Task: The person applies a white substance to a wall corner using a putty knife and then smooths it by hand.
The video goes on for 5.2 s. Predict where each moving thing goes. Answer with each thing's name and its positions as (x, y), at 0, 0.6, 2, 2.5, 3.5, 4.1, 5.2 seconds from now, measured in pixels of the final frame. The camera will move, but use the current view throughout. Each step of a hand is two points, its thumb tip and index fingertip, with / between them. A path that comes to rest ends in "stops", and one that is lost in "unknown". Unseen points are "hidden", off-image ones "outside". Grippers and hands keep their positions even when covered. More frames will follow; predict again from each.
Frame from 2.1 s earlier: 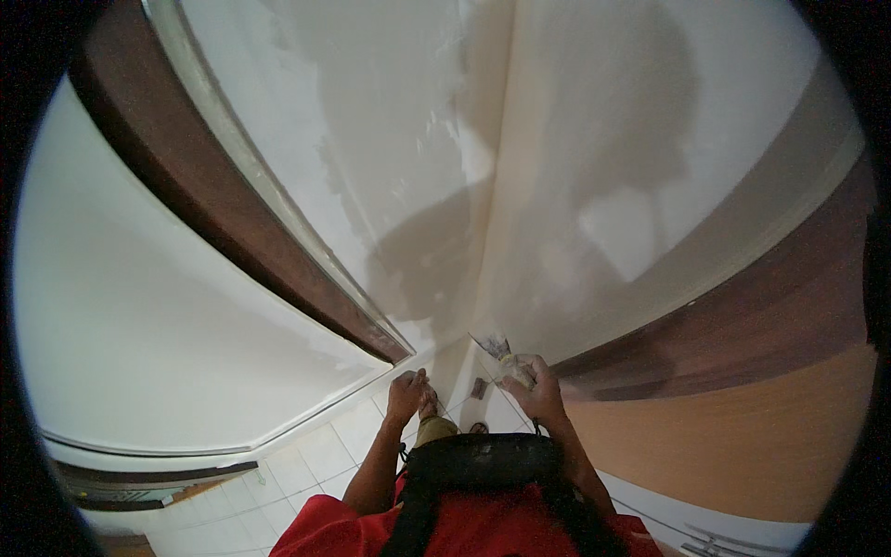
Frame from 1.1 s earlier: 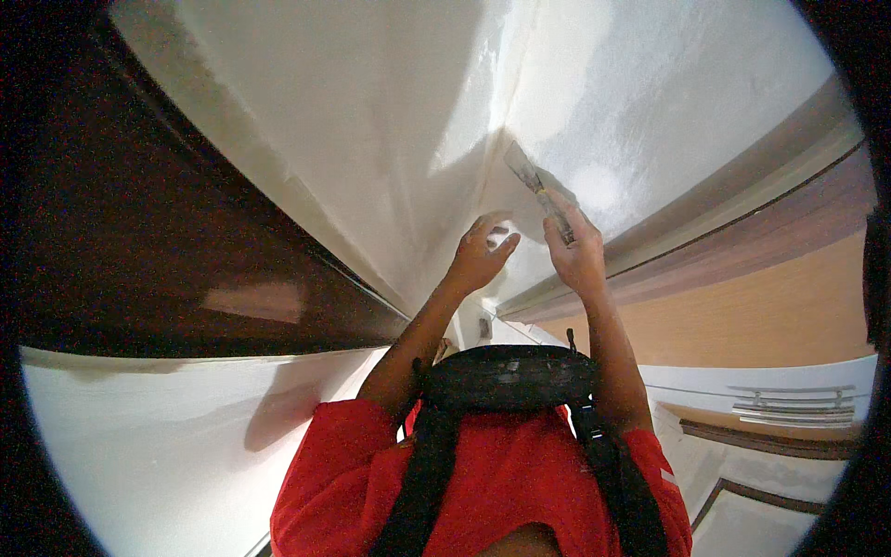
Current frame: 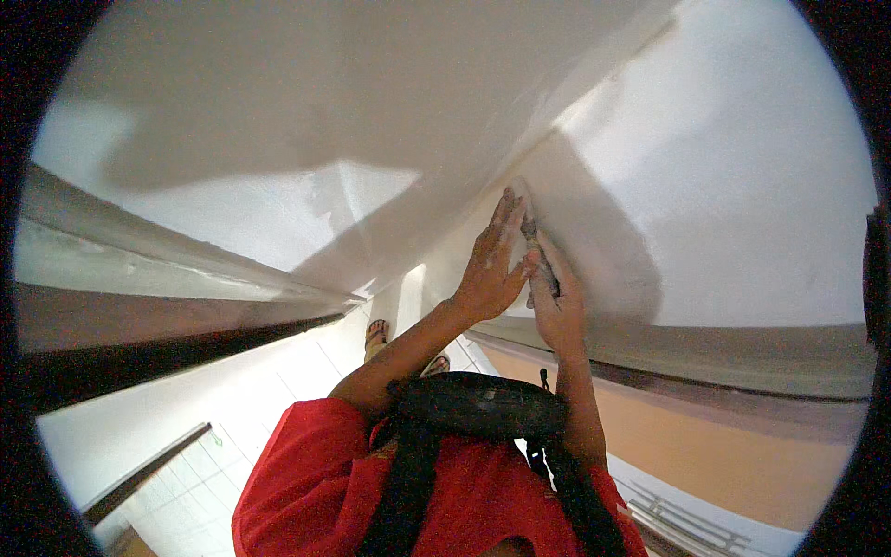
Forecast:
left hand: (537, 253)/(518, 199) (531, 249)/(514, 200) (534, 254)/(517, 205) (531, 251)/(513, 201) (524, 251)/(509, 201) stops

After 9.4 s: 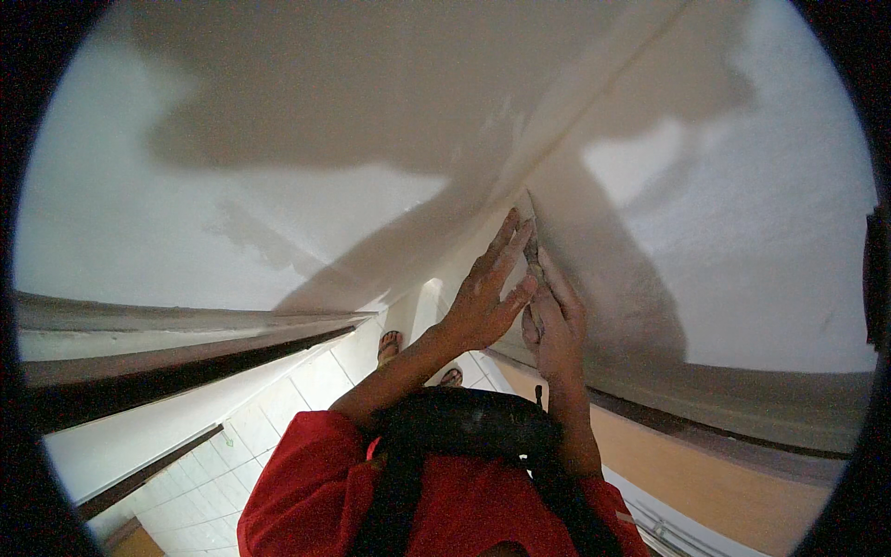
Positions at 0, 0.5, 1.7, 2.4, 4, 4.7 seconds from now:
metal putty knife with dark and yellow handle: (533, 265) (535, 259) (571, 239) (578, 242) (587, 228) (610, 229)
left hand: (534, 279)/(525, 222) (536, 278)/(526, 217) (567, 281)/(562, 199) (572, 285)/(572, 206) (576, 276)/(571, 190) (584, 287)/(590, 192)
right hand: (537, 284)/(535, 254) (537, 279)/(535, 251) (564, 281)/(583, 242) (572, 280)/(588, 242) (587, 271)/(600, 231) (608, 277)/(625, 238)

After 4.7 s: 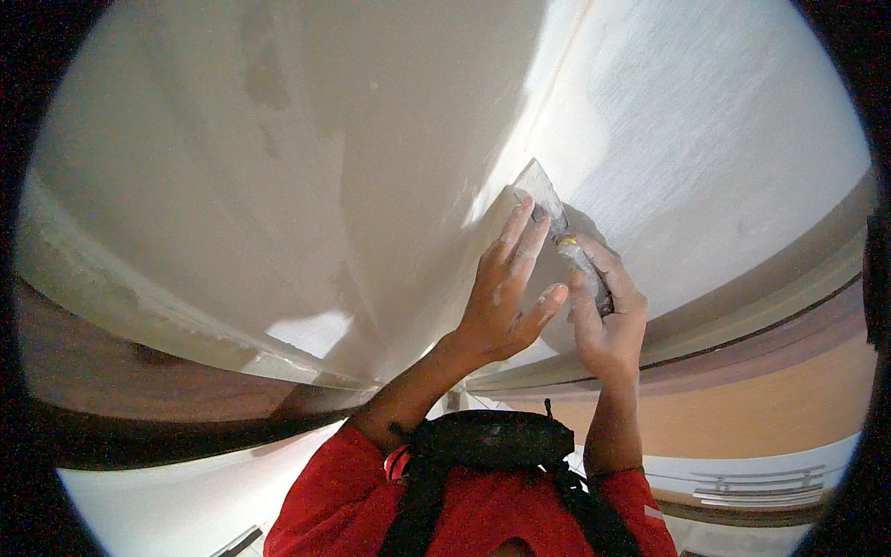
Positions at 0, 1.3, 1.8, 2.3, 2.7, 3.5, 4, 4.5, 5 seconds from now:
metal putty knife with dark and yellow handle: (565, 240) (579, 232) (599, 208) (604, 197) (611, 196) (556, 346) (572, 360) (584, 371) (617, 360)
left hand: (561, 291)/(542, 218) (577, 283)/(559, 205) (595, 269)/(578, 185) (599, 254)/(575, 168) (600, 251)/(580, 170) (662, 129)/(631, 29) (590, 205)/(569, 131) (562, 248)/(540, 190) (551, 278)/(533, 226)
right hand: (577, 276)/(579, 242) (596, 261)/(592, 226) (621, 241)/(618, 204) (630, 229)/(623, 198) (635, 230)/(632, 197) (568, 361)/(569, 346) (580, 377)/(582, 362) (603, 387)/(603, 368) (609, 397)/(625, 370)

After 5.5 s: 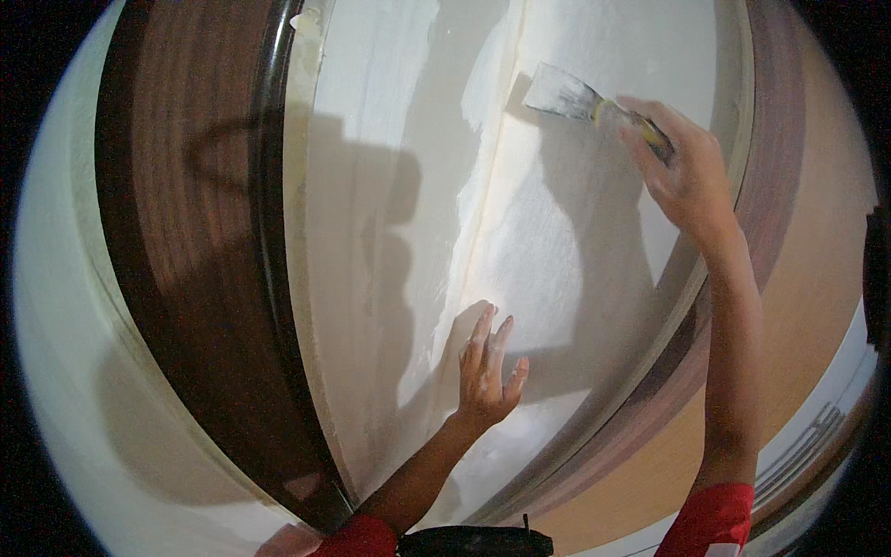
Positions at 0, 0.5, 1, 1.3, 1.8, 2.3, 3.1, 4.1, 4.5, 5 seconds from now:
metal putty knife with dark and yellow handle: (600, 110) (572, 101) (574, 97) (568, 93) (567, 91) (563, 96) (573, 81) (558, 70) (562, 65) (569, 51)
left hand: (521, 359)/(507, 319) (526, 343)/(516, 302) (530, 343)/(518, 306) (531, 342)/(519, 304) (531, 342)/(520, 304) (533, 342)/(518, 302) (530, 340)/(516, 303) stops
right hand: (636, 134)/(631, 107) (599, 119)/(586, 97) (597, 109)/(584, 88) (596, 105)/(581, 86) (593, 99)/(578, 81) (587, 104)/(573, 83) (593, 91)/(585, 72) (588, 79)/(572, 68) (592, 74)/(577, 61) (589, 57)/(574, 45)

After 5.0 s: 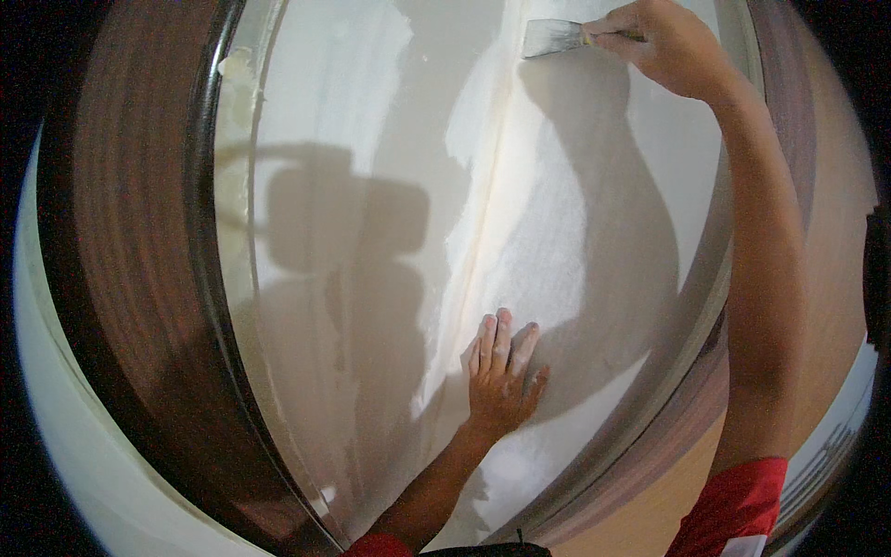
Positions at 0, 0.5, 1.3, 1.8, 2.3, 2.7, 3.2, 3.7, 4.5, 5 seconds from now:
metal putty knife with dark and yellow handle: (585, 35) (580, 39) (567, 67) (580, 91) (532, 525) outside outside (531, 434) (512, 387) (532, 385)
left hand: (544, 366)/(532, 328) (539, 370)/(530, 329) (539, 380)/(531, 338) (532, 394)/(527, 354) (419, 551)/(404, 538) outside outside outside outside outside
right hand: (606, 40)/(589, 29) (610, 56)/(597, 43) (599, 70)/(591, 56) (612, 110)/(599, 88) (527, 543)/(527, 530) outside outside (544, 469)/(548, 442) (528, 411)/(526, 385) (550, 409)/(545, 382)

